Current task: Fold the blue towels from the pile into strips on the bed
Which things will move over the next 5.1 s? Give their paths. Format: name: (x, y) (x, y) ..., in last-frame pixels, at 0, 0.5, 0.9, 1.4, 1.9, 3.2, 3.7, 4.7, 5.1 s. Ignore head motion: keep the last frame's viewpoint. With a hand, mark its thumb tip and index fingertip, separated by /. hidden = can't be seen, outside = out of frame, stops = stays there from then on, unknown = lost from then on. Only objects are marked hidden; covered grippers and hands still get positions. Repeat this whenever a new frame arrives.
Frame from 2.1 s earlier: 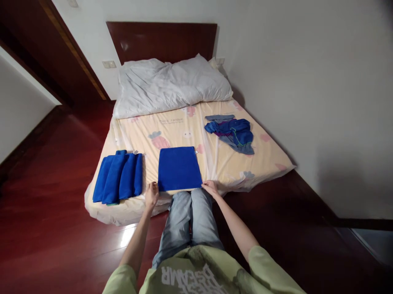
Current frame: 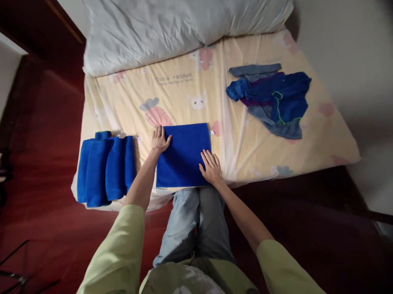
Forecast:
left hand: (172, 136)/(163, 127) (171, 173)/(172, 161) (170, 173)/(170, 160) (166, 191)/(169, 180) (158, 185)/(166, 174) (156, 177)/(159, 176) stops

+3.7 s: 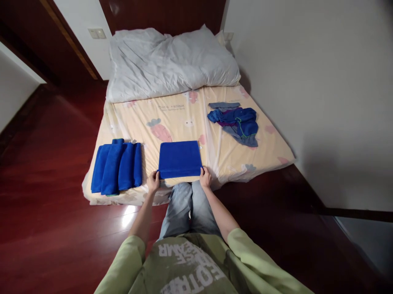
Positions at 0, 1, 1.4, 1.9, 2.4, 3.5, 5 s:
left hand: (158, 172)/(159, 172) (159, 171)/(159, 172) (159, 171)/(158, 172) (160, 173)/(164, 171) (163, 177)/(166, 170) unknown
right hand: (202, 168)/(202, 167) (202, 168)/(202, 166) (201, 168)/(202, 168) (201, 172)/(195, 168) (199, 174)/(195, 167) (204, 177)/(203, 175) (202, 170)/(203, 169)

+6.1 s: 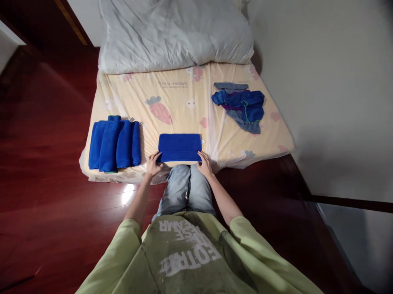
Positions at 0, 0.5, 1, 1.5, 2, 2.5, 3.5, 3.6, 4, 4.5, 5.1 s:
left hand: (162, 163)/(162, 153) (158, 161)/(162, 153) (158, 155)/(159, 155) (158, 156)/(158, 157) (160, 158)/(158, 159) (160, 159)/(162, 155) (158, 161)/(160, 157) (158, 158)/(159, 156) (157, 151)/(156, 149) (158, 151)/(158, 148) (162, 154)/(165, 151)
right hand: (199, 162)/(197, 152) (201, 158)/(197, 152) (202, 153)/(201, 154) (201, 151)/(201, 154) (200, 152)/(202, 152) (200, 157)/(196, 152) (201, 155)/(200, 153) (201, 153)/(200, 153) (199, 146)/(200, 150) (200, 147)/(199, 145) (198, 153)/(194, 149)

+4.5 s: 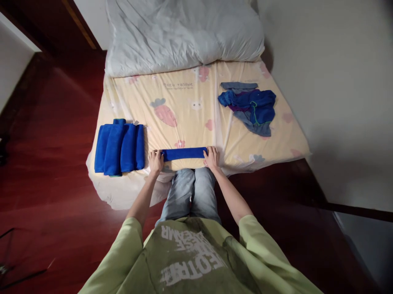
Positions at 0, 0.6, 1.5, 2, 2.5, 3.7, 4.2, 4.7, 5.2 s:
blue square towel: (184, 154) (187, 153) (143, 154) (107, 154) (113, 153) (103, 141) stops
long gray-blue towel: (256, 127) (256, 127) (256, 127) (256, 127) (256, 127) (256, 127) (256, 127) (256, 127) (250, 113)
left hand: (162, 155)/(162, 152) (166, 158)/(169, 154) (125, 183)/(131, 175) (90, 177)/(90, 167) (100, 175)/(102, 165) (187, 193)/(190, 180) (188, 183)/(188, 170) stops
right hand: (205, 151)/(204, 149) (203, 157)/(199, 152) (141, 130)/(138, 133) (102, 125)/(100, 127) (115, 131)/(112, 133) (200, 197)/(193, 196) (224, 163)/(222, 157) (245, 135)/(244, 131) (262, 120)/(261, 114)

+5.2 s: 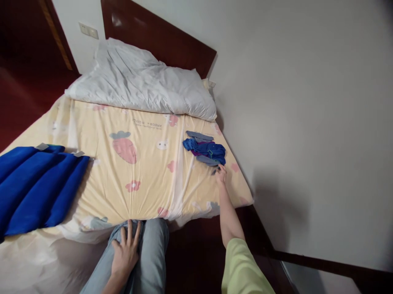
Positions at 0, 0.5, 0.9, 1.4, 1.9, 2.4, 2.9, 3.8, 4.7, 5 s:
long gray-blue towel: (209, 161) (231, 149) (232, 137) (242, 123) (234, 162) outside outside outside outside outside
left hand: (131, 245)/(140, 223) (131, 246)/(139, 223) (133, 245)/(139, 223) (134, 246)/(139, 223) (126, 262)/(133, 246) unknown
right hand: (217, 170)/(217, 165) (255, 139)/(257, 135) (283, 91)/(281, 96) (323, 62)/(341, 49) (346, 100)/(366, 91) unknown

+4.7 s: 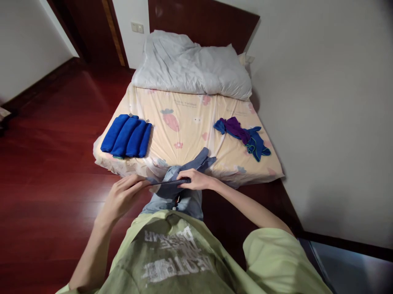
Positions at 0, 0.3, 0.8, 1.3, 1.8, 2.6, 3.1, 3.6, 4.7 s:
long gray-blue towel: (180, 180) (164, 178) (166, 172) (203, 170) (207, 162) (202, 154) (216, 106) (199, 149) (192, 155)
left hand: (144, 186)/(151, 185) (112, 181)/(119, 180) (90, 159)/(106, 159) (96, 123)/(104, 126) (115, 110)/(120, 112) (149, 113)/(149, 114) (154, 97)/(158, 96) (155, 158)/(157, 158) (166, 123)/(165, 123)
right hand: (178, 187)/(176, 184) (209, 175)/(200, 174) (234, 172)/(228, 167) (302, 169)/(289, 167) (304, 177)/(298, 176) (274, 148)/(275, 148) (279, 130)/(278, 129) (238, 164)/(240, 166) unknown

